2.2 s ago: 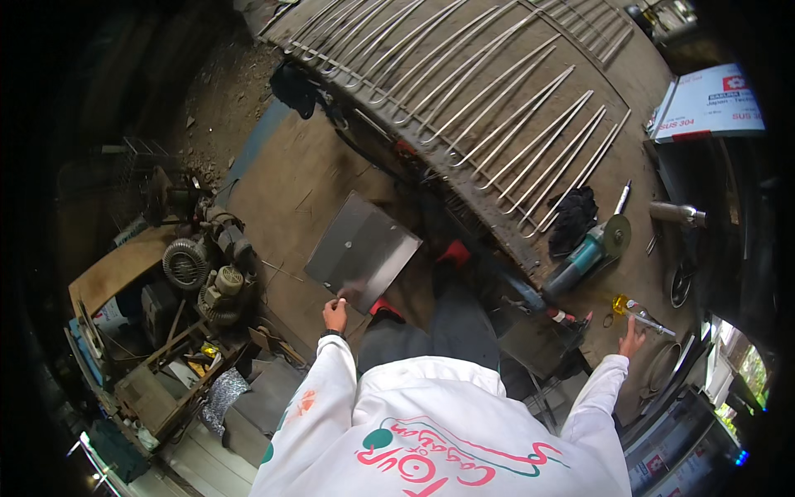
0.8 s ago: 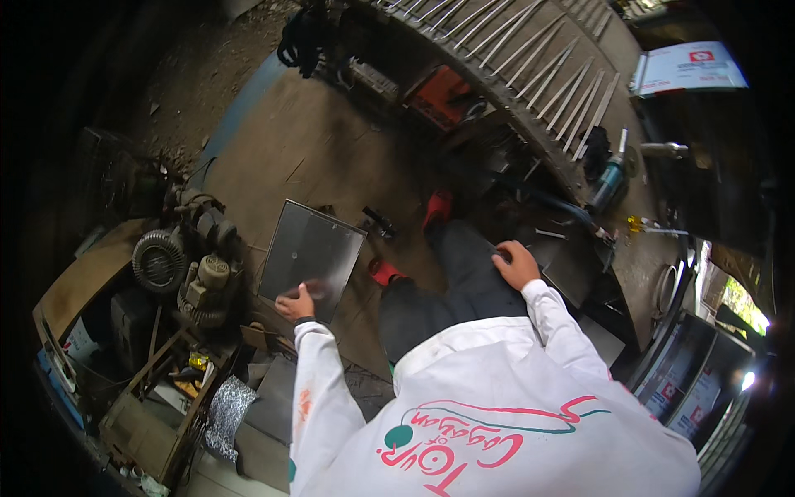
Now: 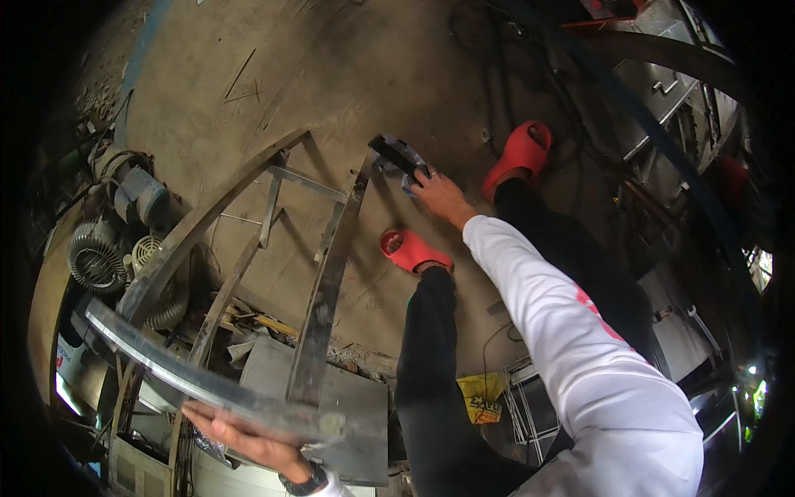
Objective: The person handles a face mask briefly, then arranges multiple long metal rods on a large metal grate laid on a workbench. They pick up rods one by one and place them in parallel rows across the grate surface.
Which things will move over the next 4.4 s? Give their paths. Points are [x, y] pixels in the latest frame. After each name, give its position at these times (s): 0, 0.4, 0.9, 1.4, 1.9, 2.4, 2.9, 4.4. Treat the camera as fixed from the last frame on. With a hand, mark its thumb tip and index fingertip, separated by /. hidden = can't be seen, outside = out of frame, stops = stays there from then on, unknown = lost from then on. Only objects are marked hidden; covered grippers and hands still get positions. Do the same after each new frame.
square-topped metal stool: [211, 367] [215, 429] [210, 458] stops
clear safety goggles: [401, 162] outside hidden hidden hidden hidden hidden hidden
left hand: [212, 425]/[186, 406] [253, 406]/[211, 402] [441, 474]/[419, 447] outside outside/[697, 471] outside unknown
right hand: [421, 197]/[414, 185] [677, 340]/[647, 345] unknown

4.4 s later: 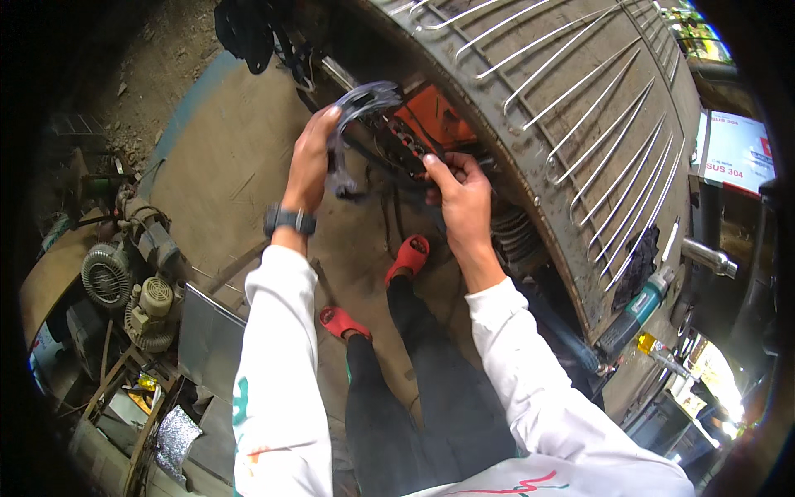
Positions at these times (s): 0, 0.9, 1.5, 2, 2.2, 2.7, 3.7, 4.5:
clear safety goggles: [360, 130] [365, 147] hidden hidden hidden hidden hidden hidden
U-shaped steel rod: [646, 217] [646, 217] hidden hidden hidden hidden [643, 206] [747, 264]
left hand: [335, 111]/[349, 111] [365, 105]/[376, 122] [394, 116]/[407, 123] [289, 168]/[283, 180] [241, 149]/[225, 161] [342, 158]/[325, 147] [279, 79]/[272, 91] [752, 282]/[753, 232]
right hand: [428, 157]/[433, 157] [390, 160]/[404, 158] [468, 215]/[468, 208] [368, 268]/[364, 269] [355, 252]/[347, 249] [429, 335]/[426, 333] [564, 287]/[573, 280] unknown

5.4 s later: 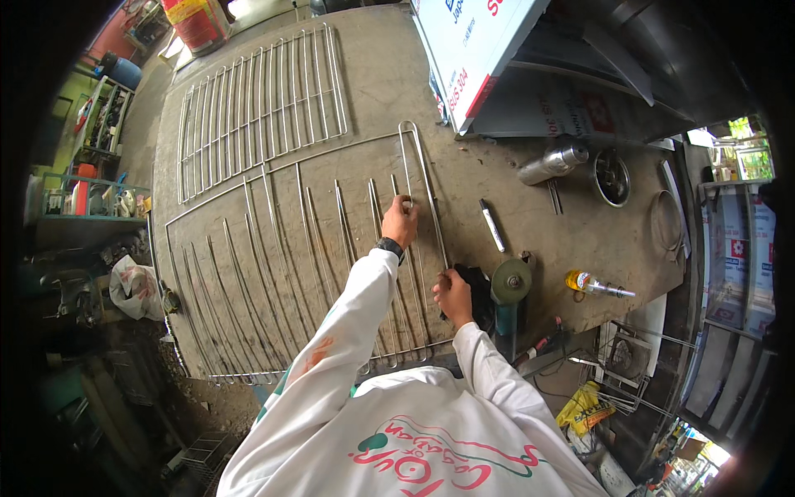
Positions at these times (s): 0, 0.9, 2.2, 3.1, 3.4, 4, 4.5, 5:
U-shaped steel rod: [422, 205] [421, 223] [433, 214] [419, 204] stops
left hand: [416, 207]/[404, 199] [411, 225]/[399, 206] [293, 360]/[293, 356] [281, 368]/[283, 367] stops
right hand: [439, 279]/[438, 277] [448, 299]/[453, 292] [443, 242]/[452, 236] [427, 209]/[430, 212] [425, 211]/[430, 213] [426, 213]/[431, 214] [429, 210]/[433, 213] [428, 206]/[433, 207]

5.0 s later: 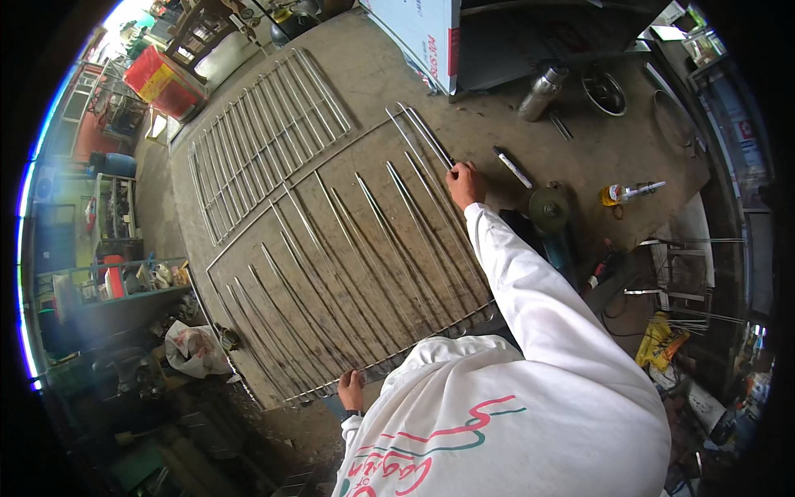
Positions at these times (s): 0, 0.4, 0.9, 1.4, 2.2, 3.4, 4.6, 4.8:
U-shaped steel rod: [445, 231] [445, 231] [454, 228] [481, 208] [424, 170] [419, 179] stops
left hand: [353, 369]/[355, 369] [355, 368]/[358, 368] [372, 332]/[373, 327] [444, 255]/[421, 215] [314, 157]/[281, 153] [411, 213]/[405, 205] [359, 320]/[356, 315] [364, 349]/[360, 345]
right hand: [449, 171]/[454, 171] [482, 268]/[482, 265] [494, 318]/[492, 316] [467, 199]/[465, 183] [445, 187]/[444, 195] [434, 203]/[434, 193] [442, 227]/[440, 212] [447, 246]/[448, 228]

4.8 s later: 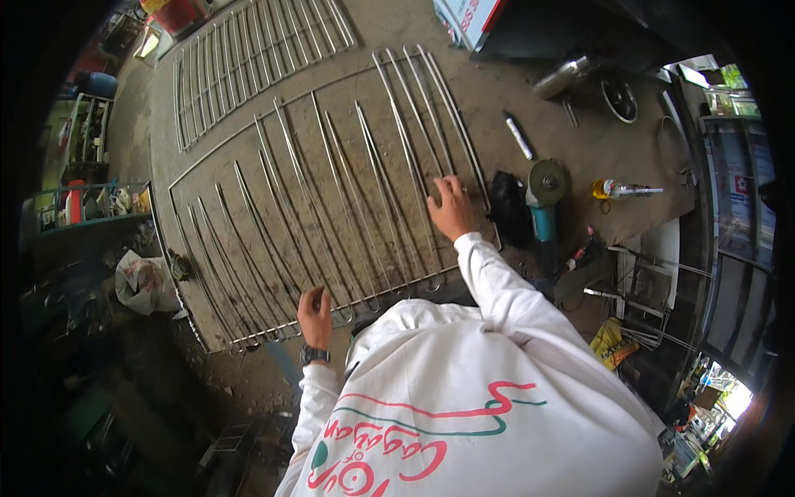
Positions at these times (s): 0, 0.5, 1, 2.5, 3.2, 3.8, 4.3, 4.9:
U-shaped steel rod: [385, 193] [385, 193] [385, 193] [393, 192] [389, 191] [380, 132] [383, 133] [378, 139]
left hand: [326, 292]/[322, 288] [334, 311]/[331, 308] [342, 322]/[338, 318] [348, 309]/[345, 305] [403, 198]/[403, 187] [382, 127]/[390, 138] [382, 133]/[378, 134] [372, 152]/[361, 136]
right hand: [433, 196]/[438, 179] [440, 182]/[439, 175] [435, 183]/[436, 177] [442, 283]/[436, 281] [400, 51]/[417, 41] [414, 176]/[423, 164] [413, 172]/[416, 167] [411, 180]/[411, 172]

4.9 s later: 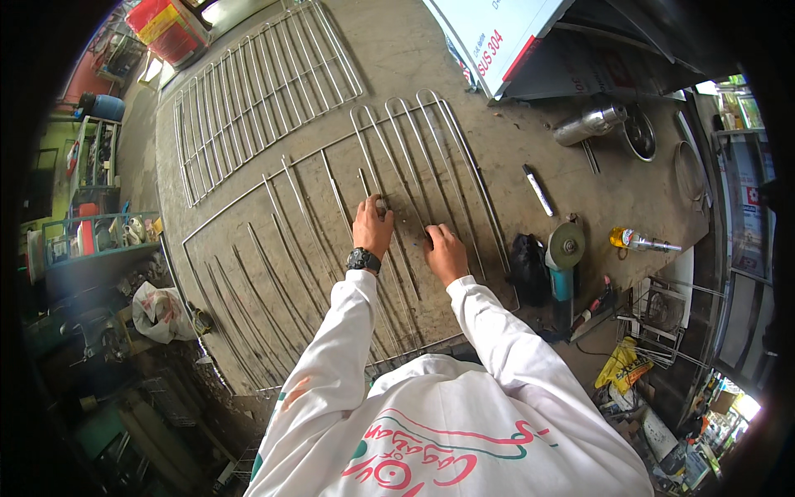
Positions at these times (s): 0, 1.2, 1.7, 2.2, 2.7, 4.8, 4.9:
U-shaped steel rod: [395, 199] [393, 202] [392, 203] [392, 203] [392, 202] [383, 340] [383, 340]
U-shaped steel rod: hidden hidden hidden hidden hidden [364, 227] [345, 208]
left hand: [389, 212]/[377, 194] [396, 226]/[384, 209] [395, 228]/[384, 209] [394, 228]/[383, 209] [394, 227]/[383, 209] [366, 314]/[322, 294] [371, 315]/[331, 291]
right hand: [430, 241]/[430, 232] [430, 220]/[434, 215] [430, 221]/[435, 217] [432, 220]/[435, 215] [432, 220]/[435, 215] [326, 407]/[314, 398] [314, 410]/[307, 390]

